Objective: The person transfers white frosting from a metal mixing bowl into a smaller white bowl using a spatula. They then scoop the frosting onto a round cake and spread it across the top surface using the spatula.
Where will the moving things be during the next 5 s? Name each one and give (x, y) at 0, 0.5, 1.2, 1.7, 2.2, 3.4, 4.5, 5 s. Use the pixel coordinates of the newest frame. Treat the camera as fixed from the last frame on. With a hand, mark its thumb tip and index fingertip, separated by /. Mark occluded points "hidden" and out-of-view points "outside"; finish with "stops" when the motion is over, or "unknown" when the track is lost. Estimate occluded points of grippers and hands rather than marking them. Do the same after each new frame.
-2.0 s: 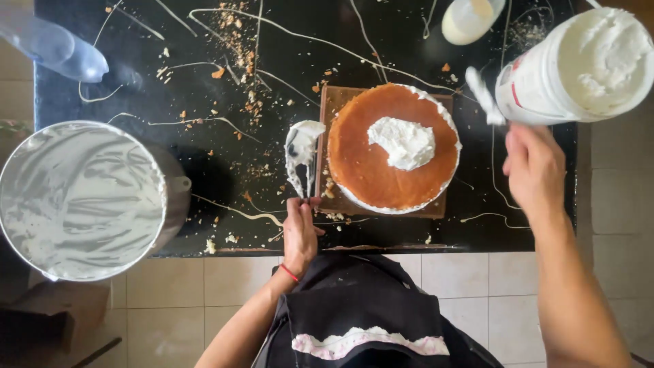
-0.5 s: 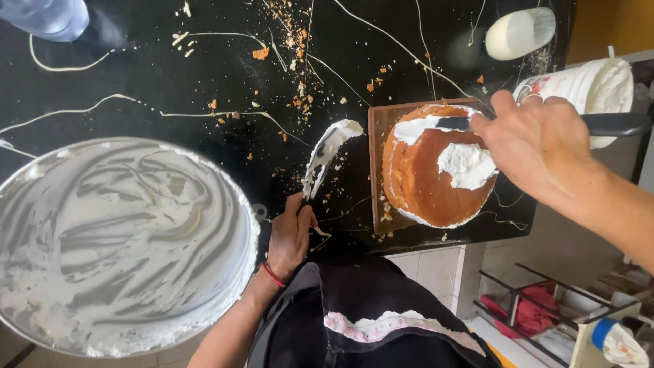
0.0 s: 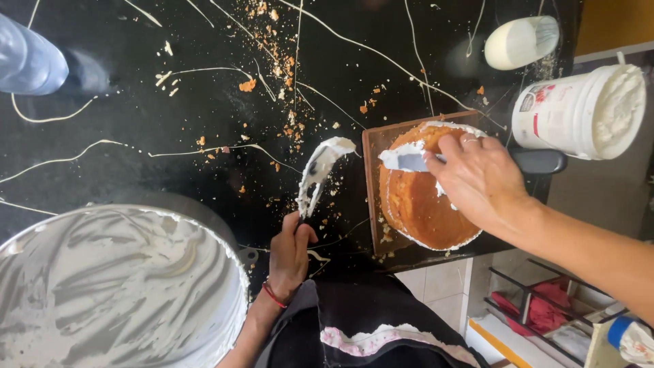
icing spatula with black handle: (472, 162) (489, 119) (492, 135) (471, 138) (427, 137) (476, 241) (513, 201) (487, 197)
frosting-covered black serving spatula: (319, 180) (322, 173) (317, 175) (313, 187) (308, 221) (397, 67) (330, 170) (327, 197)
left hand: (301, 225)/(306, 219) (306, 218)/(307, 211) (302, 223)/(302, 214) (299, 240)/(301, 227) (296, 275)/(298, 259) (374, 115)/(372, 114) (338, 220)/(334, 204) (321, 244)/(327, 231)
right hand: (475, 163)/(443, 143) (457, 124)/(448, 133) (467, 141)/(459, 150) (450, 151)/(453, 160) (453, 142)/(450, 144) (487, 236)/(482, 235) (522, 210)/(519, 203) (504, 210)/(488, 189)

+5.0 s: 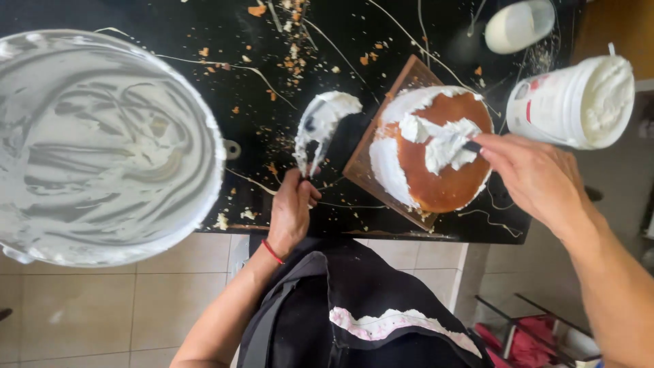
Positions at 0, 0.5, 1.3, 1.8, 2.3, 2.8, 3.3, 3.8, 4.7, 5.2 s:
icing spatula with black handle: (472, 146) (479, 107) (454, 107) (453, 100) (485, 78) (464, 86) (459, 90) (455, 86) (424, 119) (402, 137)
frosting-covered black serving spatula: (318, 135) (290, 141) (292, 142) (296, 141) (294, 140) (296, 144) (296, 151) (292, 165) (313, 262) (302, 282)
left hand: (305, 180)/(314, 172) (271, 185)/(281, 186) (271, 184)/(283, 183) (272, 184)/(279, 185) (269, 183)/(281, 188) (269, 188)/(283, 188) (274, 197)/(281, 188) (274, 215)/(279, 211) (332, 298)/(337, 288) (325, 317)/(330, 307)
right hand: (487, 157)/(474, 140) (466, 116)/(464, 111) (418, 123)/(432, 118) (424, 110)/(424, 115) (444, 88)/(432, 96) (441, 105)/(443, 108) (426, 112)/(443, 118) (440, 108)/(439, 105) (411, 144)/(420, 140) (396, 136)/(398, 131)

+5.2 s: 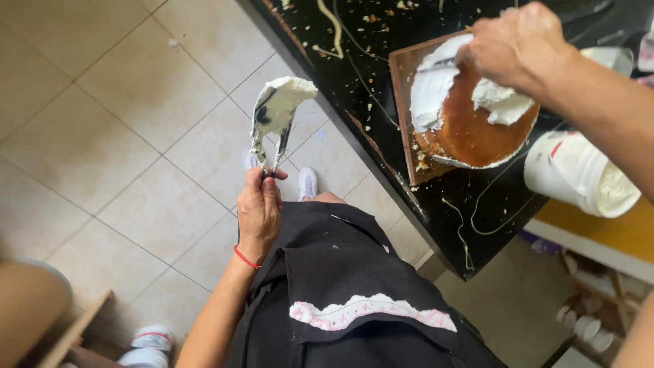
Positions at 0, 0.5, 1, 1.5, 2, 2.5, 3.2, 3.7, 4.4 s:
icing spatula with black handle: (465, 59) (483, 109) (480, 98) (438, 110) (439, 40) (484, 104) (501, 119) (495, 126) (520, 135)
frosting-covered black serving spatula: (274, 123) (284, 199) (309, 238) (311, 255) (305, 266) (318, 253) (329, 256) (329, 261) (331, 262)
left hand: (268, 177)/(277, 177) (296, 245)/(301, 238) (326, 279)/(329, 270) (332, 294)/(334, 283) (328, 300)/(331, 288) (337, 292)/(338, 283) (345, 297)/(348, 287) stops
right hand: (466, 47)/(463, 56) (482, 116)/(456, 108) (469, 117)/(449, 115) (447, 98)/(475, 97) (460, 25)/(454, 31) (461, 122)/(477, 119) (470, 140)/(487, 133) (473, 136)/(491, 134) (486, 137)/(505, 143)

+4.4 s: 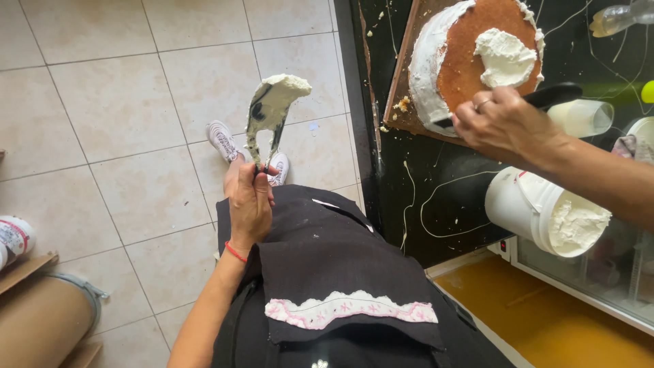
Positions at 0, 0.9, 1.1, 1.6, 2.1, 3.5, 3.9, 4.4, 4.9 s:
icing spatula with black handle: (506, 107) (488, 38) (504, 15) outside (597, 32) (481, 118) (462, 162) (470, 141) (453, 146)
frosting-covered black serving spatula: (268, 121) (262, 64) (258, 24) outside outside outside outside outside outside
left hand: (259, 172)/(270, 174) (248, 114)/(260, 121) (243, 75)/(252, 85) (243, 14)/(249, 28) (256, 4)/(261, 21) outside outside outside outside
right hand: (473, 102)/(489, 113) (451, 39)/(476, 47) (477, 20)/(476, 31) outside/(528, 18) (599, 52)/(594, 46) (481, 130)/(485, 114) (451, 173)/(460, 166) (461, 155)/(468, 145) (449, 157)/(457, 145)

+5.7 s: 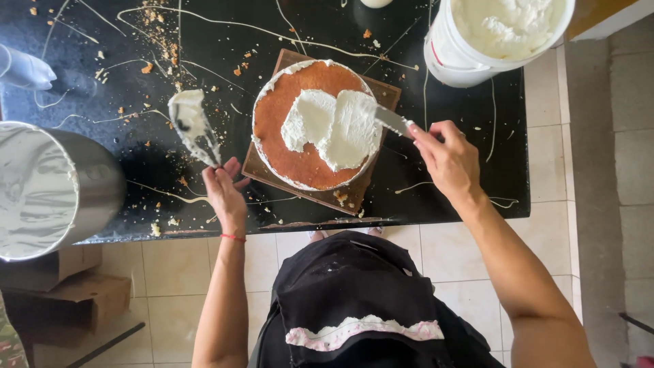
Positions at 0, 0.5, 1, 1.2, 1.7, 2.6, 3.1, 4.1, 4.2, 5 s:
icing spatula with black handle: (411, 130) (366, 196) (321, 207) (318, 162) (306, 150) (351, 132) (379, 101) (323, 88) (315, 108) (358, 156)
frosting-covered black serving spatula: (195, 129) (207, 130) (203, 129) (189, 129) (174, 147) (178, 180) (179, 181) (177, 186) (176, 186) (185, 185)
left hand: (218, 171)/(223, 166) (223, 173)/(230, 169) (209, 172)/(220, 171) (196, 174)/(209, 171) (181, 189)/(195, 184) (200, 216)/(208, 208) (204, 219)/(212, 210) (200, 221)/(207, 209) (200, 221)/(207, 209) (211, 221)/(217, 211)
right hand: (414, 146)/(407, 132) (367, 204)/(364, 191) (323, 223)/(321, 208) (323, 185)/(319, 174) (315, 167)/(308, 158) (358, 134)/(349, 134) (385, 110)/(379, 101) (330, 93)/(323, 93) (317, 109)/(313, 113) (364, 152)/(356, 151)

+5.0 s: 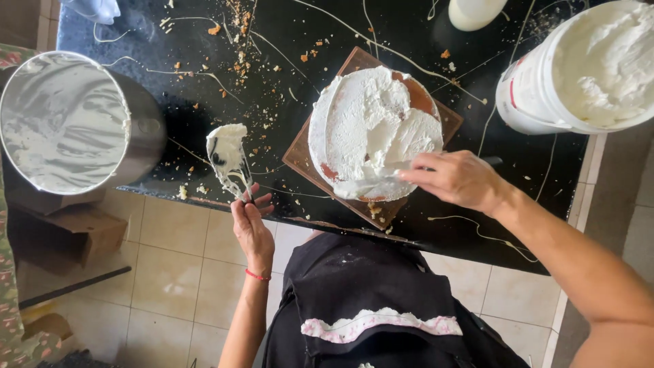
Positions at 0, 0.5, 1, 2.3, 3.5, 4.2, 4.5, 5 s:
icing spatula with black handle: (409, 178) (411, 181) (452, 164) (436, 115) (471, 116) (416, 200) (365, 216) (437, 180)
frosting-covered black serving spatula: (231, 162) (237, 148) (231, 148) (233, 146) (230, 148) (242, 137) (241, 131) (227, 142)
left hand: (247, 202)/(254, 194) (249, 191)/(257, 183) (243, 193)/(252, 185) (251, 190)/(258, 183) (248, 195)/(256, 189) (249, 183)/(258, 175) (235, 174)/(246, 171) (216, 184)/(228, 178)
right hand: (416, 176)/(407, 172) (408, 185)/(398, 181) (454, 177)/(451, 167) (442, 124)/(435, 118) (476, 131)/(471, 119) (421, 216)/(417, 203) (365, 230)/(365, 218) (434, 197)/(436, 190)

